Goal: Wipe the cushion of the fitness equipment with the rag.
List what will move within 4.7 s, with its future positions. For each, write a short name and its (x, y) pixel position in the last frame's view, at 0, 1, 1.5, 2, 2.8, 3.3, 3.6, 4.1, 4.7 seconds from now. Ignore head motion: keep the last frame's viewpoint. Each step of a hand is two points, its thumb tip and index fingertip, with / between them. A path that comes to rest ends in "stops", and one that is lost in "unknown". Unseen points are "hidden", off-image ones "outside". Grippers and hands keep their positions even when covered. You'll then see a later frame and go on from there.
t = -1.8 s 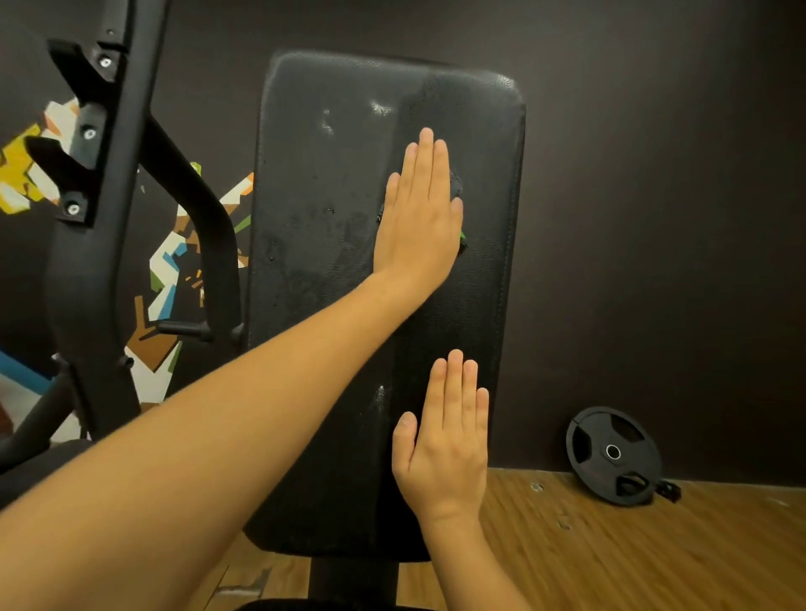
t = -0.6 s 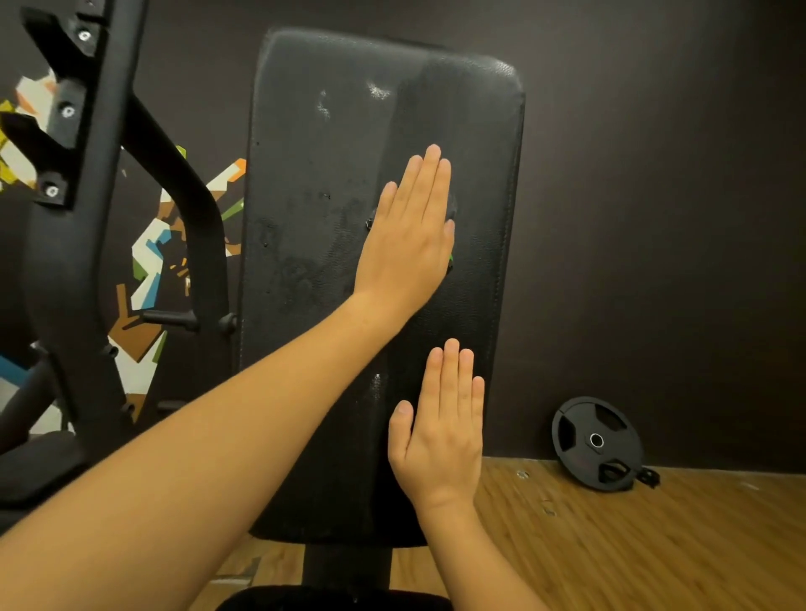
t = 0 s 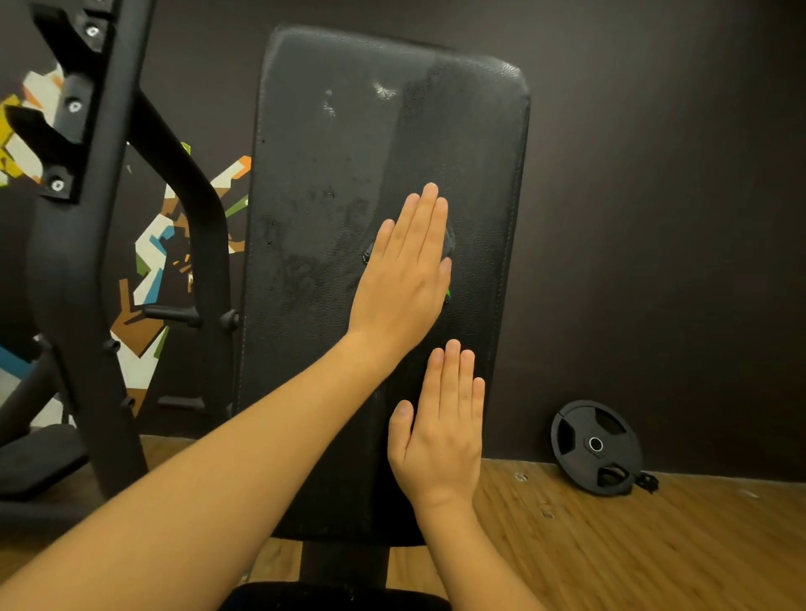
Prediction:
grey and green rag: (411, 262) (405, 335) (407, 368) (407, 376) (399, 416) (397, 442) (399, 443) (400, 452) (381, 419)
left hand: (440, 255)/(431, 199) (437, 336)/(417, 283) (436, 367)/(418, 317) (435, 368)/(420, 316) (427, 419)/(415, 365) (426, 443)/(415, 389) (426, 451)/(418, 397) (426, 462)/(417, 407) (408, 425)/(401, 369)
right hand: (413, 398)/(446, 351) (497, 226)/(495, 179) (453, 193)/(460, 148) (449, 196)/(461, 146) (451, 197)/(463, 148) stops

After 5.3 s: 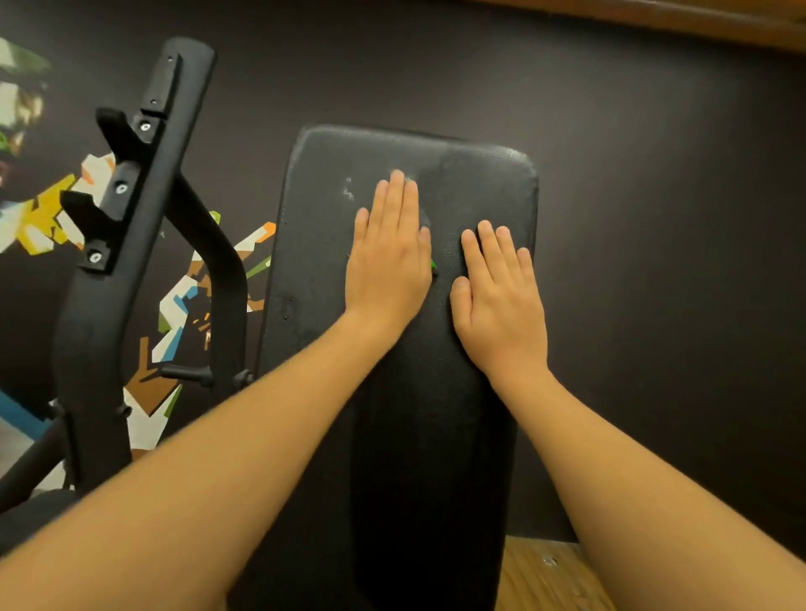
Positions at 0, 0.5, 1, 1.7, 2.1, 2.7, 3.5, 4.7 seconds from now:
grey and green rag: (392, 247) (402, 189) (406, 196) (407, 202) (404, 205) (396, 228) (397, 232) (392, 277)
left hand: (416, 233)/(401, 189) (430, 172)/(421, 127) (431, 181)/(420, 134) (437, 180)/(429, 133) (431, 187)/(416, 140) (416, 218)/(397, 173) (418, 222)/(400, 175) (416, 265)/(395, 217)

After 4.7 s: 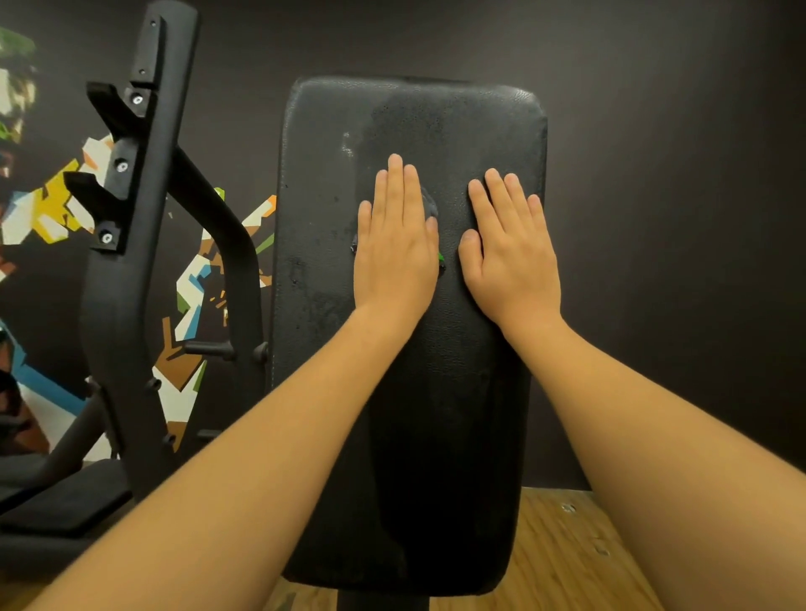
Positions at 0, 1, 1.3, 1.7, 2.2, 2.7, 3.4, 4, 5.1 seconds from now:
grey and green rag: (398, 234) (403, 349) (402, 342) (400, 383) (400, 415) (398, 473) (391, 497) (387, 270) (371, 149)
left hand: (422, 219)/(397, 171) (429, 341)/(404, 291) (425, 334)/(403, 284) (424, 375)/(407, 323) (424, 416)/(408, 364) (425, 478)/(411, 422) (421, 492)/(409, 431) (410, 251)/(389, 204) (394, 128)/(378, 78)

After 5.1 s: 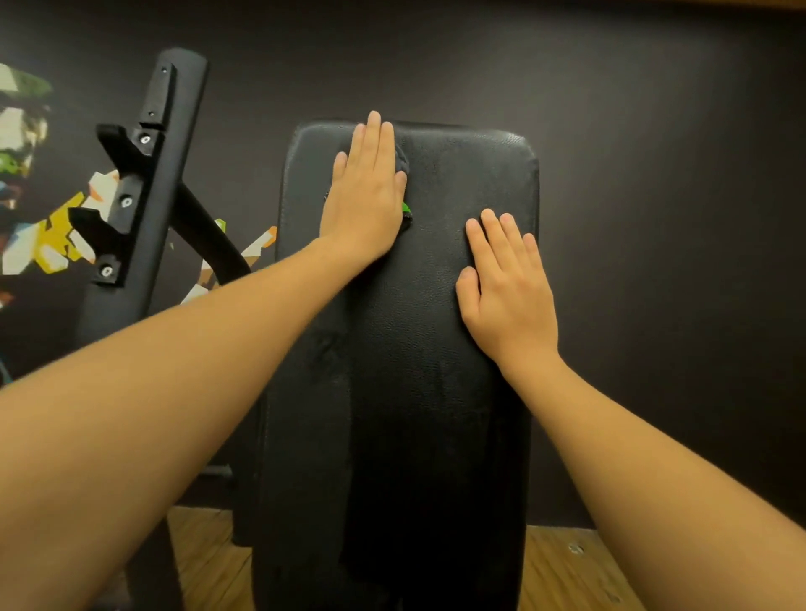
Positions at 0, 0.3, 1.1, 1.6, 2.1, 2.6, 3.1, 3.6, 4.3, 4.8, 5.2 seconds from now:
grey and green rag: (370, 189) (371, 174) (372, 156) (366, 169) (370, 170) (367, 172) (361, 250) (367, 260) (364, 274) (360, 321) (357, 327)
left hand: (393, 170)/(378, 124) (393, 156)/(375, 108) (394, 139)/(371, 92) (389, 147)/(367, 100) (393, 147)/(375, 103) (392, 148)/(379, 102) (381, 235)/(364, 187) (386, 250)/(364, 202) (383, 258)/(365, 210) (380, 309)/(361, 261) (378, 319)/(357, 270)

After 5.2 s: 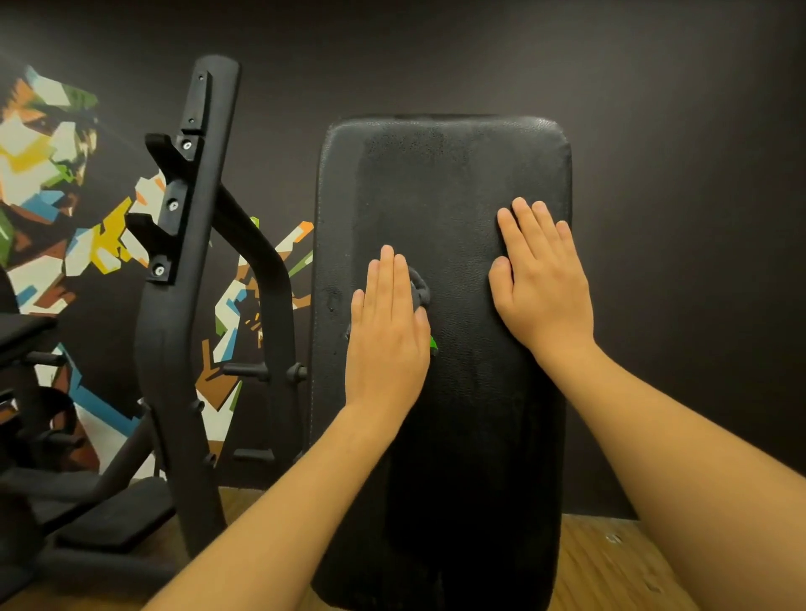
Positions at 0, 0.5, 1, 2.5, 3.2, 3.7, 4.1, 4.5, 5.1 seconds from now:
grey and green rag: (392, 317) (386, 341) (385, 376) (381, 479) (383, 543) (387, 462) (388, 274) (380, 174) (367, 164)
left hand: (412, 310)/(391, 263) (408, 327)/(390, 280) (407, 366)/(387, 320) (406, 472)/(387, 418) (412, 550)/(404, 483) (417, 455)/(408, 397) (410, 259)/(395, 209) (404, 144)/(391, 104) (390, 138)/(373, 94)

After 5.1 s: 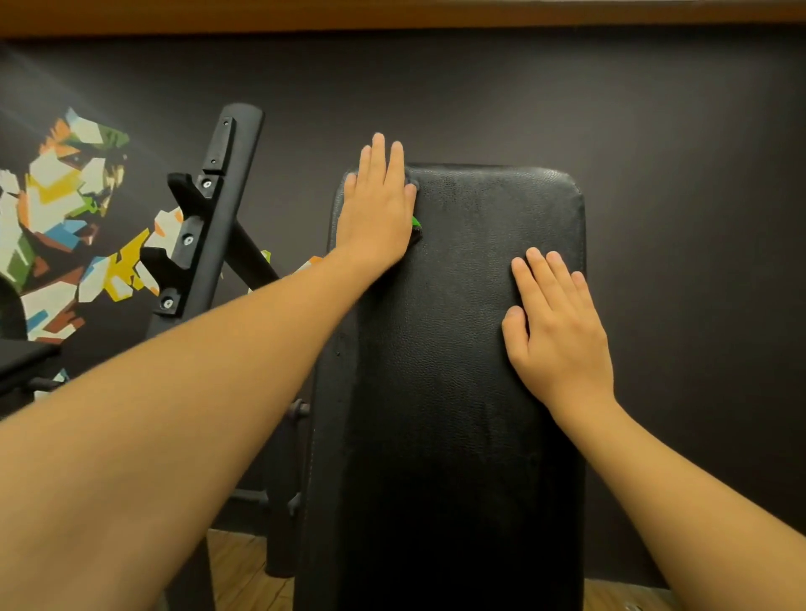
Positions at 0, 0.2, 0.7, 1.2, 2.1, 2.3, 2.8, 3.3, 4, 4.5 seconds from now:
grey and green rag: (380, 209) (386, 218) (385, 225) (382, 261) (379, 259) (374, 320) (374, 338) (368, 381) (374, 439) (359, 557)
left hand: (405, 185)/(389, 144) (404, 202)/(383, 161) (403, 205)/(386, 164) (400, 243)/(379, 202) (396, 243)/(377, 202) (396, 303)/(383, 259) (398, 323)/(385, 279) (394, 364)/(382, 316) (397, 425)/(380, 375) (391, 547)/(380, 480)

